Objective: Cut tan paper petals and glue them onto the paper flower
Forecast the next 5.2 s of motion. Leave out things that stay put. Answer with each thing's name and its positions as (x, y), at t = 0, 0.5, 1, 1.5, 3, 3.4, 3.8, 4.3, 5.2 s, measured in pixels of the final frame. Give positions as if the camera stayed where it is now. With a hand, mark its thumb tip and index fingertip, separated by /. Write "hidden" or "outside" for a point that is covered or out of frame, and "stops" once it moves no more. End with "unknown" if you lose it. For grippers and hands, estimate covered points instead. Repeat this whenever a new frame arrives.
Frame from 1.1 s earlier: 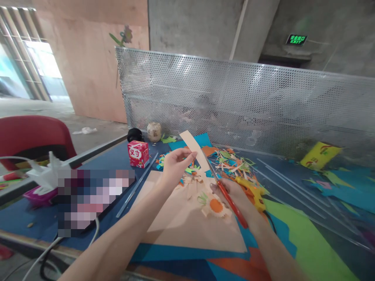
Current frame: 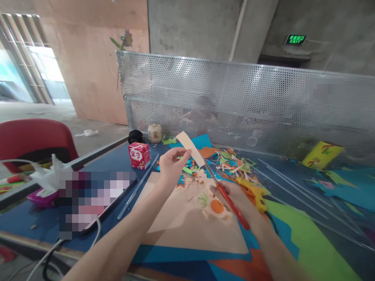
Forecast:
red and yellow handled scissors: (223, 191) (223, 191) (222, 191) (222, 191) (221, 190) (223, 187) (224, 182) (221, 188) (219, 189)
tan paper strip: (191, 149) (191, 149) (188, 147) (188, 147) (192, 150) (197, 160) (209, 166) (192, 153) (192, 149)
left hand: (191, 152)/(189, 152) (191, 152)/(189, 152) (188, 150)/(186, 150) (188, 150)/(186, 150) (195, 154)/(191, 153) (201, 157)/(197, 159) (216, 176)/(210, 177) (200, 157)/(195, 161) (200, 159)/(195, 160)
right hand: (209, 189)/(217, 195) (209, 188)/(219, 196) (209, 190)/(218, 196) (209, 190)/(220, 196) (210, 188)/(221, 196) (209, 184)/(216, 191) (210, 183)/(216, 182) (208, 183)/(211, 189) (206, 187)/(213, 194)

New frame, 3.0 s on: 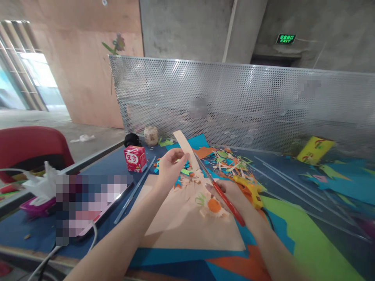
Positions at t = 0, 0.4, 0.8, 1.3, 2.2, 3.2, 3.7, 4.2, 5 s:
red and yellow handled scissors: (217, 189) (218, 186) (219, 181) (217, 187) (215, 188) stops
tan paper strip: (187, 151) (191, 161) (204, 166) (186, 154) (186, 150) stops
left hand: (190, 155)/(186, 154) (195, 158)/(192, 160) (211, 176)/(205, 177) (194, 158)/(190, 162) (195, 160)/(190, 160) (195, 161)/(191, 161) (193, 160)/(188, 159) stops
right hand: (206, 188)/(217, 196) (205, 184)/(213, 190) (206, 182)/(211, 181) (204, 183)/(208, 189) (202, 187)/(210, 194) (202, 186)/(210, 197) (206, 187)/(206, 183) (202, 185)/(208, 195) (202, 187)/(212, 196)

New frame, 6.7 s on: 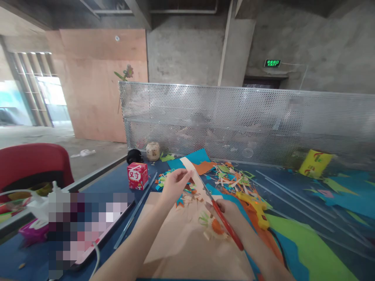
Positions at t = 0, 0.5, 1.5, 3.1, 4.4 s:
tan paper strip: (192, 172) (192, 171) (195, 175) (199, 180) (203, 183)
left hand: (194, 171)/(194, 176) (196, 174)/(194, 178) (196, 174)/(196, 176) (197, 176)/(196, 179) (204, 183)/(201, 187)

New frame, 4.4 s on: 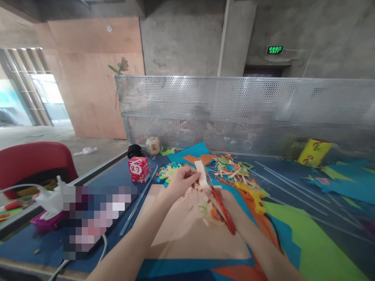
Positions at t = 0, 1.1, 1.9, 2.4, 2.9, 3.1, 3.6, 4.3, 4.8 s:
red and yellow handled scissors: hidden (239, 180) (248, 162) (234, 189) (232, 200) (232, 200) (231, 201) stops
tan paper strip: (202, 173) (187, 171) (188, 175) (187, 164) (197, 172) (198, 171) stops
left hand: (202, 174)/(200, 178) (186, 171)/(187, 170) (189, 174)/(189, 173) (186, 164)/(190, 155) (196, 172)/(197, 167) (197, 173)/(197, 172) (198, 175)/(199, 175) (198, 176)/(199, 176) (198, 174)/(198, 172)

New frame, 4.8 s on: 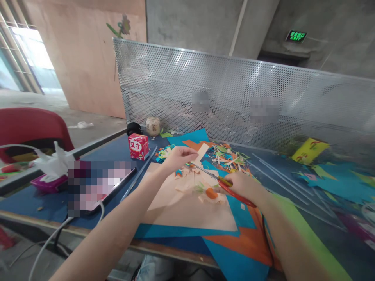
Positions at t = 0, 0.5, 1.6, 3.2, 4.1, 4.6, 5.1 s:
red and yellow handled scissors: (224, 183) (225, 188) hidden (229, 194) stops
tan paper strip: (201, 154) (199, 154) (199, 174) (201, 176) (197, 164) (196, 161) (197, 151)
tan paper flower with orange center: (212, 194) (212, 194) (212, 194) (210, 192) (203, 183) (204, 179) (213, 175)
left hand: (198, 156)/(198, 155) (196, 159)/(201, 153) (200, 180)/(206, 178) (207, 188)/(209, 182) (197, 176)/(200, 166) (197, 174)/(202, 162) (199, 156)/(201, 153)
right hand: (215, 188)/(230, 192) (224, 183)/(230, 185) (211, 183)/(202, 180) (214, 185)/(208, 178) (214, 183)/(213, 181) (216, 179)/(216, 178) (213, 176)/(217, 173)

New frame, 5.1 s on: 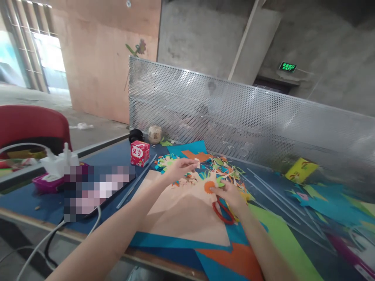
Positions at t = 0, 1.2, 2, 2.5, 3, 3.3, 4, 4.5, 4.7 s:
tan paper strip: (196, 162) (197, 175) (202, 178) (201, 176) (201, 175) (201, 174) (196, 170) (195, 170) (200, 173)
tan paper flower with orange center: (210, 187) (216, 182) (218, 180) (219, 181) (218, 181) (218, 180) (210, 171) (210, 171) (214, 176)
left hand: (198, 167)/(200, 164) (208, 179)/(202, 182) (211, 185)/(211, 187) (210, 181)/(210, 187) (210, 180)/(207, 185) (210, 178)/(208, 184) (205, 174)/(202, 178) (205, 174)/(203, 178) (208, 178)/(205, 180)
right hand: (210, 188)/(214, 185) (218, 183)/(224, 185) (220, 180)/(225, 178) (220, 180)/(222, 179) (220, 182)/(220, 178) (220, 182)/(220, 179) (228, 177)/(226, 177) (222, 178)/(219, 180) (217, 182)/(217, 181)

